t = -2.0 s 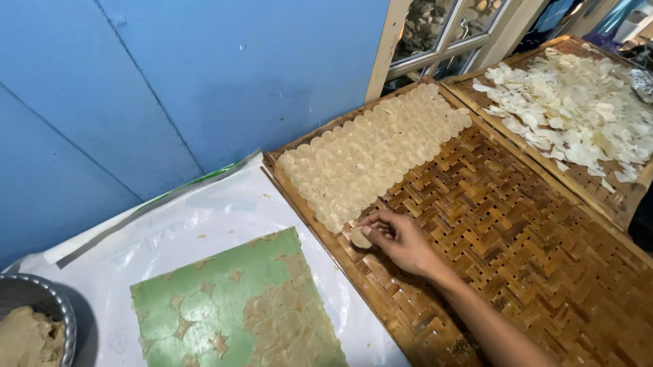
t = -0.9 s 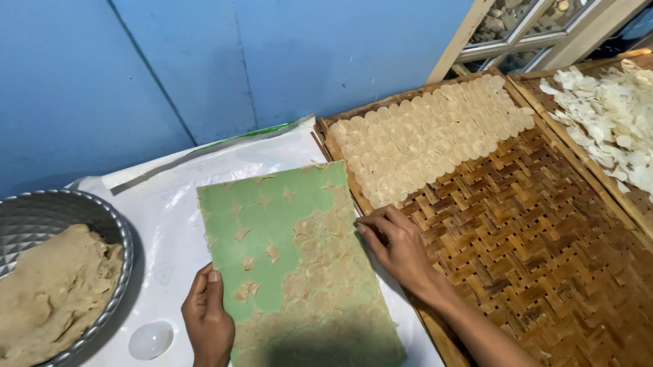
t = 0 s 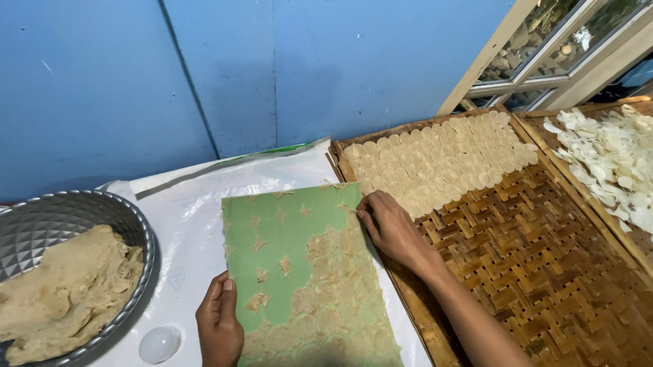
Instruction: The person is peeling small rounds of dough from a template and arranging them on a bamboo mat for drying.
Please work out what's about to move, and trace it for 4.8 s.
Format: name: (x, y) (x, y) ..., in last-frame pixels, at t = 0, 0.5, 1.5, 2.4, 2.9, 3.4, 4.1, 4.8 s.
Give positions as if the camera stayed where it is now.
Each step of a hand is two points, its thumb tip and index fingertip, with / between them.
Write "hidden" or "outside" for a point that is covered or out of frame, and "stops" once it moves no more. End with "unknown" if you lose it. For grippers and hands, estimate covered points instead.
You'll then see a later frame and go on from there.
thin dough round: (355, 219) (362, 215) (409, 228) (407, 232) stops
thin dough round: (346, 236) (346, 236) (346, 236) (342, 240) (342, 245) (364, 242) (420, 228) (420, 227)
right hand: (360, 212)/(364, 214) (365, 212)/(362, 209) (409, 226)/(410, 219) (341, 240)/(340, 239) (348, 243)/(346, 239) (369, 250)/(365, 244) (425, 224)/(426, 216) (382, 238)/(380, 233)

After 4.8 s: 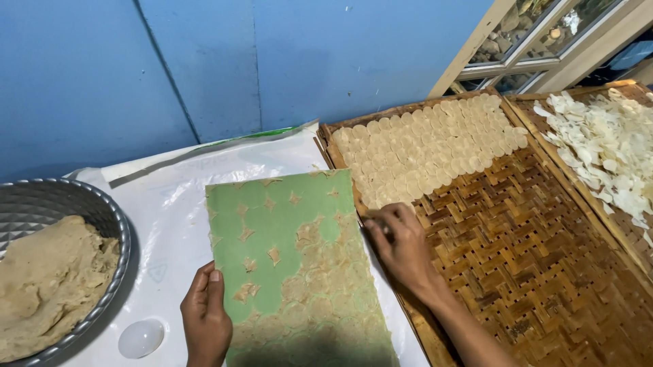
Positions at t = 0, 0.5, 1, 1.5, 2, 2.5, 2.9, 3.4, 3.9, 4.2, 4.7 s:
small dough scrap: (304, 240) (301, 244) (297, 248) (266, 250) (271, 249) stops
thin dough round: (308, 232) (308, 232) (308, 232) (308, 232) (308, 232) (310, 233) (309, 236) (328, 234) (398, 235) (419, 208) (419, 207)
right hand: (369, 225)/(367, 220) (303, 241)/(303, 240) (298, 251)/(298, 246) (273, 254)/(276, 250) (321, 230)/(309, 221) (312, 229)/(314, 228) (311, 235)/(313, 236) (336, 232)/(331, 227) (399, 236)/(396, 227) (421, 212)/(419, 208) (422, 201)/(425, 186)

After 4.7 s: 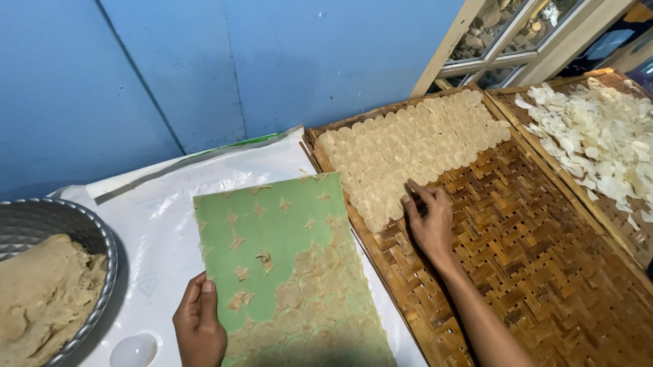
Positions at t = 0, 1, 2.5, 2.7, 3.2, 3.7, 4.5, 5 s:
thin dough round: (341, 233) (336, 231) (340, 227) (341, 227) (342, 230) (363, 218) (421, 193) (418, 194)
right hand: (407, 198)/(409, 184) (338, 246)/(332, 239) (344, 228)/(349, 226) (348, 229)/(350, 229) (349, 230)/(348, 228) (368, 218)/(365, 214) (424, 195)/(426, 188) (408, 199)/(410, 189)

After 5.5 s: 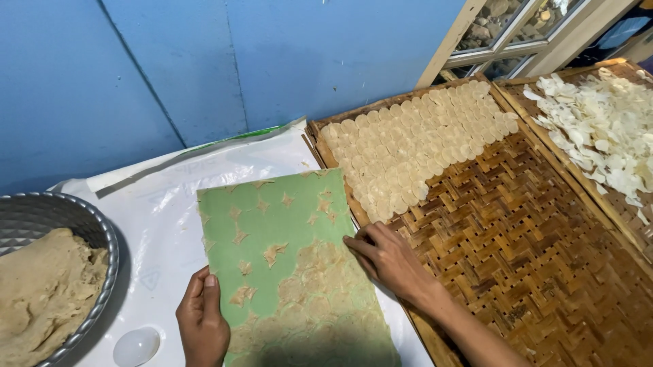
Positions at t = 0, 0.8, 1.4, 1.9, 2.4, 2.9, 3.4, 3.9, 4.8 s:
thin dough round: (350, 248) (353, 251) (386, 235) (356, 219) (358, 246) (367, 226) (365, 226) (362, 223) (325, 262)
left hand: (211, 281)/(223, 268) (212, 282)/(224, 267) (210, 283)/(221, 268) (211, 281)/(221, 268) (212, 282)/(223, 267) (213, 282)/(224, 266) (213, 283)/(224, 267) (213, 282)/(222, 267) (313, 294)/(311, 289)
right hand: (353, 251)/(344, 241) (357, 252)/(356, 252) (398, 231)/(388, 225) (368, 223)/(363, 222) (367, 243)/(360, 251) (378, 231)/(371, 231) (375, 226)/(369, 222) (369, 226)/(362, 223) (344, 256)/(334, 257)

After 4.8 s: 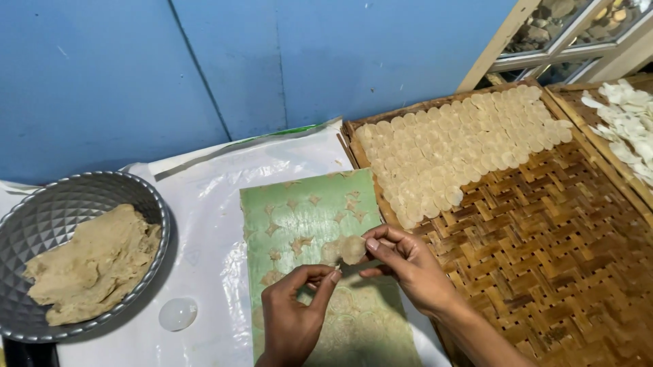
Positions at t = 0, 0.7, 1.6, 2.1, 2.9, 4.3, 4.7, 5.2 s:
green template sheet: (321, 269) (321, 269) (321, 269) (321, 269) (321, 269) (325, 270) (326, 266) (317, 255)
thin dough round: (350, 250) (478, 218) (478, 187) (471, 176) (471, 176) hidden hidden hidden
thin dough round: hidden (354, 248) (354, 248) (354, 248) (354, 248) (356, 248) (378, 233) (457, 221)
left hand: (337, 279)/(335, 274) (284, 233)/(283, 222) (288, 232)/(284, 226) (286, 231)/(282, 229) (251, 231)/(248, 236) (260, 267)/(272, 244) (253, 261)/(278, 262) (243, 248)/(255, 254)
right hand: (369, 247)/(359, 247) (478, 227)/(474, 218) (477, 184)/(478, 182) (478, 190)/(480, 188) (398, 245)/(398, 237) (362, 250)/(361, 253) (383, 238)/(377, 234) (459, 224)/(456, 215)

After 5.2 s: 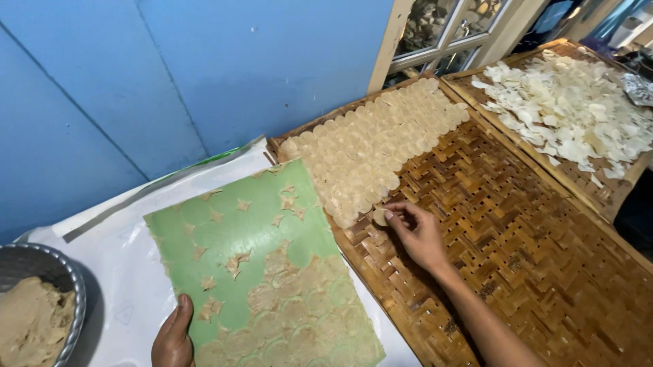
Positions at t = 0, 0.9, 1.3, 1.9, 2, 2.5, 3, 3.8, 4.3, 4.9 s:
green template sheet: (264, 282) (308, 248) (306, 240) (309, 244) stops
thin dough round: (382, 216) (410, 171) (402, 170) stops
thin dough round: hidden (356, 221) (356, 221) (356, 221) (356, 221) (359, 222) (373, 215) (362, 220) (369, 224) (377, 213)
left hand: (180, 299)/(198, 301) (237, 247)/(258, 247) (239, 241)/(262, 240) (243, 246)/(265, 245) stops
right hand: (387, 218)/(383, 210) (407, 174)/(407, 167) (399, 180)/(397, 176) (363, 213)/(367, 214) (363, 213)/(367, 215) (364, 217)/(367, 220) (381, 212)/(376, 209) (369, 223)/(366, 217) (375, 223)/(371, 222) (384, 211)/(379, 209)

